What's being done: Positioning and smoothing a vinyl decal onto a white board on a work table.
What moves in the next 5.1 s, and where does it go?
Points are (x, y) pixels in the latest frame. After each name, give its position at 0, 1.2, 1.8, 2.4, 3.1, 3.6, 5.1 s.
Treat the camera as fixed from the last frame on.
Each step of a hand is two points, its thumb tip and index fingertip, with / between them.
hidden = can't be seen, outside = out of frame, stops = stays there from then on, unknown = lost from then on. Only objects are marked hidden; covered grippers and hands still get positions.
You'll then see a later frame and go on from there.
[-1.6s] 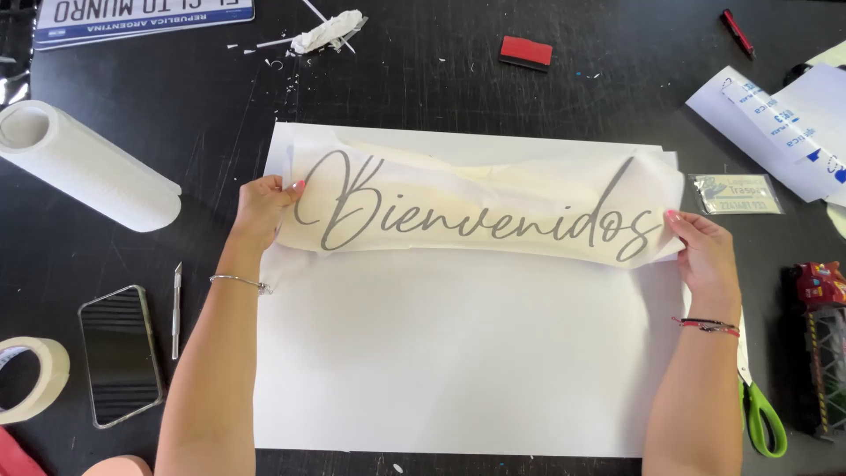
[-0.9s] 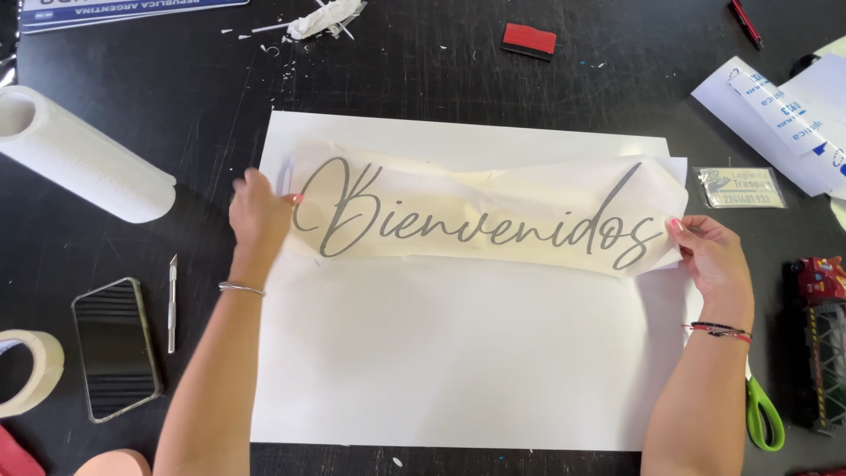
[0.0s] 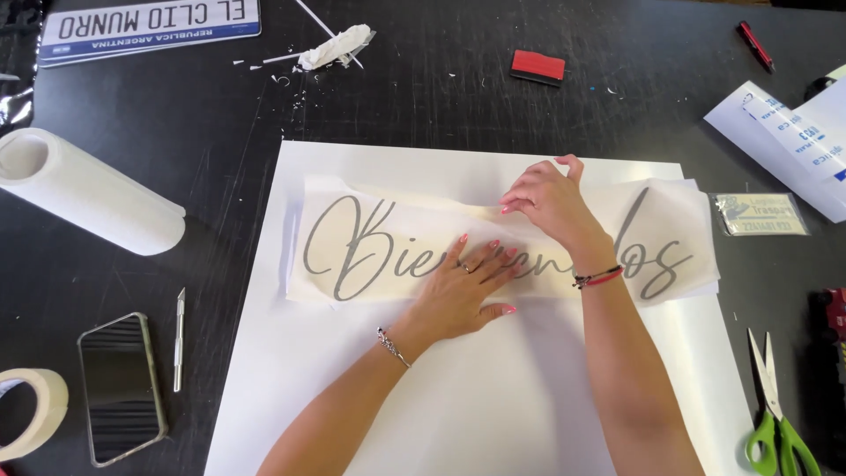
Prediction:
"Bienvenidos" vinyl decal on transfer tape: (500, 241) (502, 244) (502, 247) (502, 247) (485, 237) (489, 245) (489, 206)
left hand: (514, 312)/(519, 267) (513, 313)/(519, 270) (513, 313)/(519, 269) (513, 312)/(517, 269) (514, 313)/(521, 267) (284, 190)/(255, 194) (308, 193)/(300, 209)
right hand: (505, 206)/(505, 208) (473, 194)/(478, 198) (480, 196)/(484, 192) (474, 196)/(478, 197) (477, 184)/(481, 171) (702, 219)/(717, 237) (674, 222)/(678, 224)

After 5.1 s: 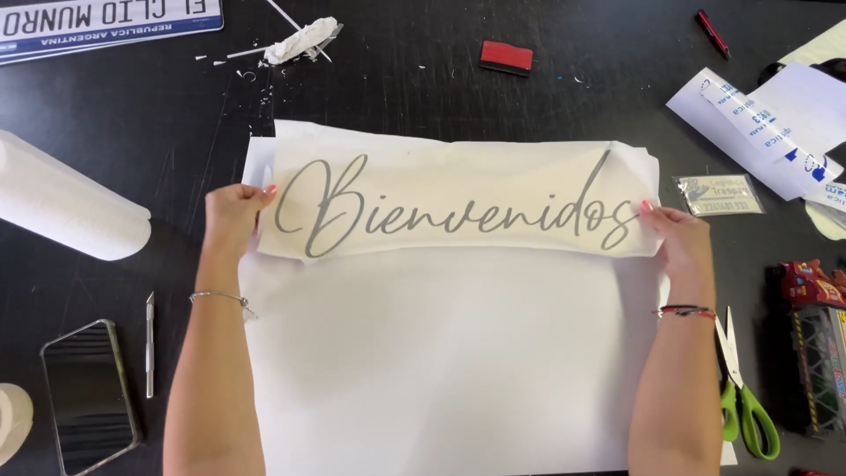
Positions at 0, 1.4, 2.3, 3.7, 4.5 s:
"Bienvenidos" vinyl decal on transfer tape: (460, 197) (458, 217) (458, 223) (450, 211) (455, 213)
left hand: (276, 190)/(268, 207) (272, 209)/(268, 211) (278, 211)/(263, 224) (278, 197)/(265, 216) (279, 200)/(268, 218)
right hand: (639, 207)/(643, 208) (641, 234)/(646, 231) (634, 240)/(641, 243) (628, 219)/(639, 232) (629, 224)/(639, 236)

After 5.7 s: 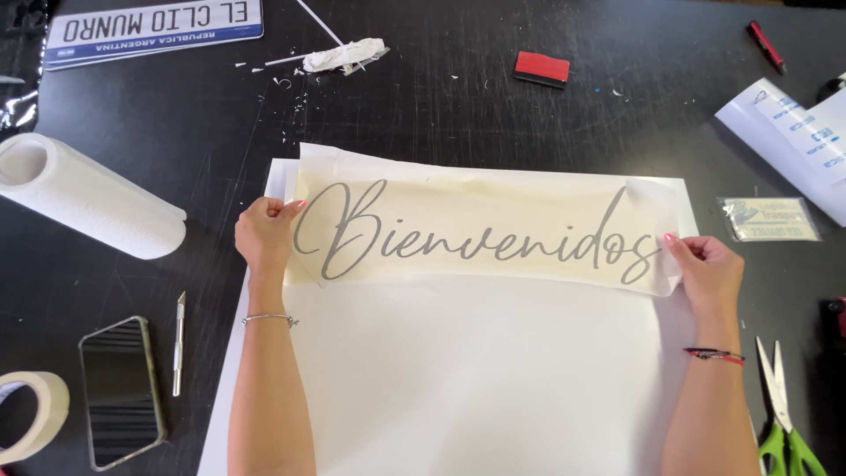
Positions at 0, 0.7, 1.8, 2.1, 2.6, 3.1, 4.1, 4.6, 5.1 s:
"Bienvenidos" vinyl decal on transfer tape: (481, 222) (478, 222) (481, 225) (481, 223) (482, 224) (482, 221) (485, 228) (485, 229) (480, 257)
left hand: (301, 201)/(290, 218) (304, 201)/(291, 214) (304, 206)/(290, 221) (303, 206)/(289, 211) (302, 206)/(288, 205) (302, 205)/(289, 206) (305, 215)/(285, 210) (304, 214)/(286, 213) (300, 238)/(280, 234)
right hand: (668, 238)/(673, 251) (667, 238)/(675, 253) (663, 241)/(674, 252) (663, 241)/(673, 251) (665, 241)/(675, 251) (665, 240)/(674, 252) (671, 247)/(677, 259) (674, 250)/(681, 263) (678, 282)/(684, 295)

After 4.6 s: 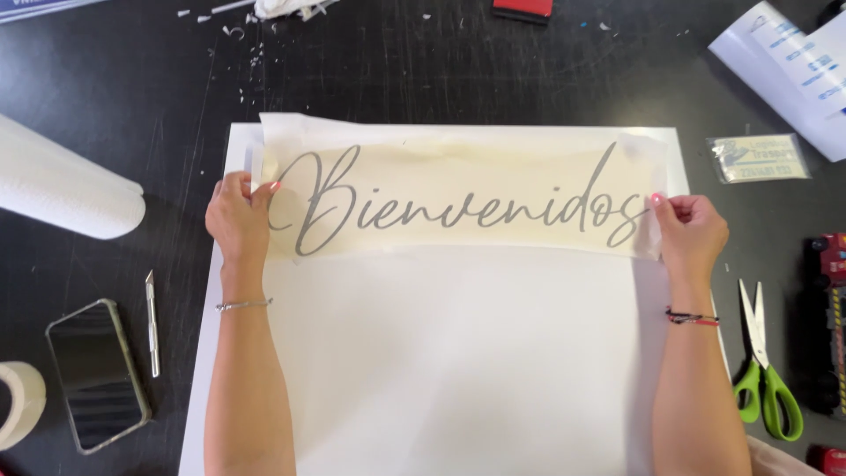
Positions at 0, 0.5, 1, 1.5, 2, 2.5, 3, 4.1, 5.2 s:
"Bienvenidos" vinyl decal on transfer tape: (463, 186) (460, 217) (461, 220) (463, 222) (461, 221) (463, 221) (466, 224) (459, 221) (471, 226)
left hand: (271, 183)/(251, 183) (269, 209)/(247, 206) (266, 220)/(251, 219) (264, 220)/(250, 219) (265, 221)/(251, 218) (281, 217)/(294, 212) (347, 223)/(305, 175) (486, 230)/(452, 183) (340, 246)/(321, 205)
right hand: (658, 196)/(665, 209) (661, 229)/(668, 242) (662, 227)/(670, 238) (658, 233)/(666, 244) (659, 232)/(668, 243) (658, 231)/(667, 242) (658, 232)/(669, 242) (656, 233)/(667, 239) (676, 224)/(678, 237)

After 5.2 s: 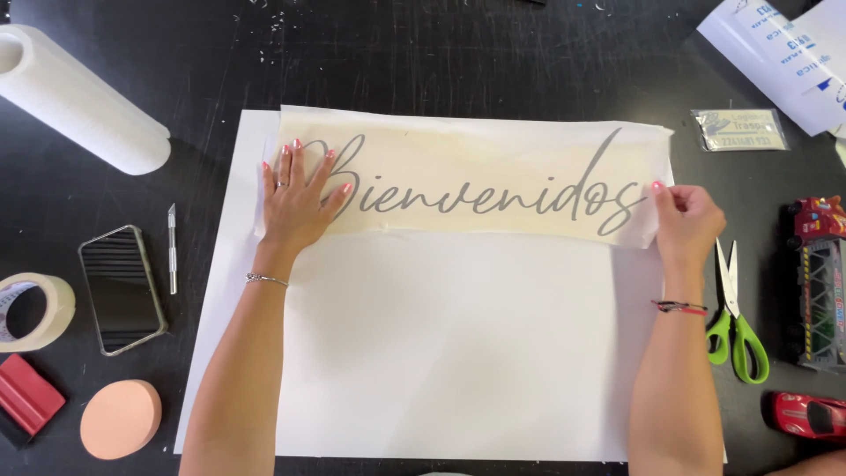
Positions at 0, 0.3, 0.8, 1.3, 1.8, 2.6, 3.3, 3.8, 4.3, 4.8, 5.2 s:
"Bienvenidos" vinyl decal on transfer tape: (468, 177) (478, 154) (462, 175) (460, 177) (455, 174) (453, 202) (450, 197) (449, 200) (451, 201) (451, 202) (450, 209)
left hand: (346, 188)/(331, 151) (347, 190)/(332, 153) (348, 190)/(330, 151) (235, 197)/(237, 180) (279, 180)/(263, 188) (254, 220)/(254, 232) (243, 200)/(235, 203) (253, 212)/(253, 221) (258, 214)/(254, 226) (257, 219)/(255, 234) (259, 222)/(239, 242)
right hand: (660, 183)/(663, 196) (742, 132)/(745, 151) (661, 189)/(664, 198) (644, 194)/(655, 203) (643, 195)/(654, 206) (643, 220)/(653, 233) (658, 221)/(664, 222) (641, 223)/(643, 230) (639, 223)/(642, 230) (638, 223)/(642, 232) (643, 227)/(650, 235)

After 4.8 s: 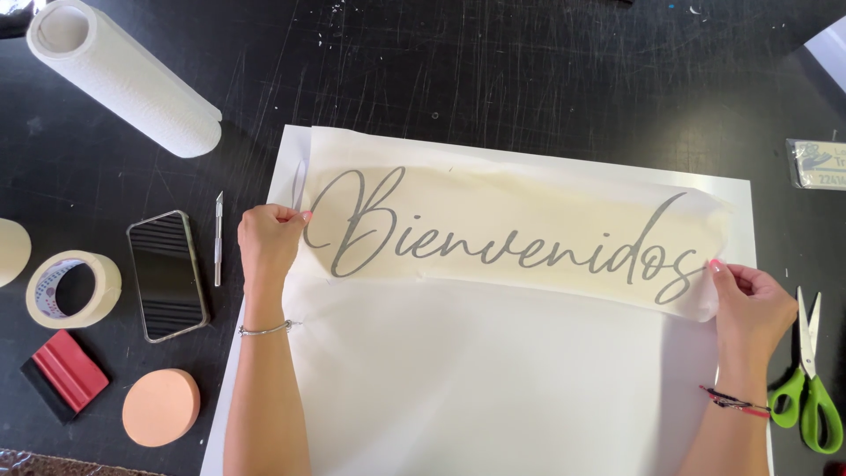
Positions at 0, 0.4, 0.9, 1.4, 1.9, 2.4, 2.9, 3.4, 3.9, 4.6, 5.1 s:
left hand: (306, 216)/(303, 233) (309, 221)/(288, 241) (310, 213)/(305, 218) (316, 209)/(312, 217) (315, 214)/(309, 219) stops
right hand: (714, 263)/(716, 273) (716, 267)/(722, 275) (720, 267)/(721, 277) (729, 267)/(728, 278) (726, 271)/(729, 281) (722, 267)/(726, 276) (722, 266)/(726, 277) (724, 272)/(729, 282) stops

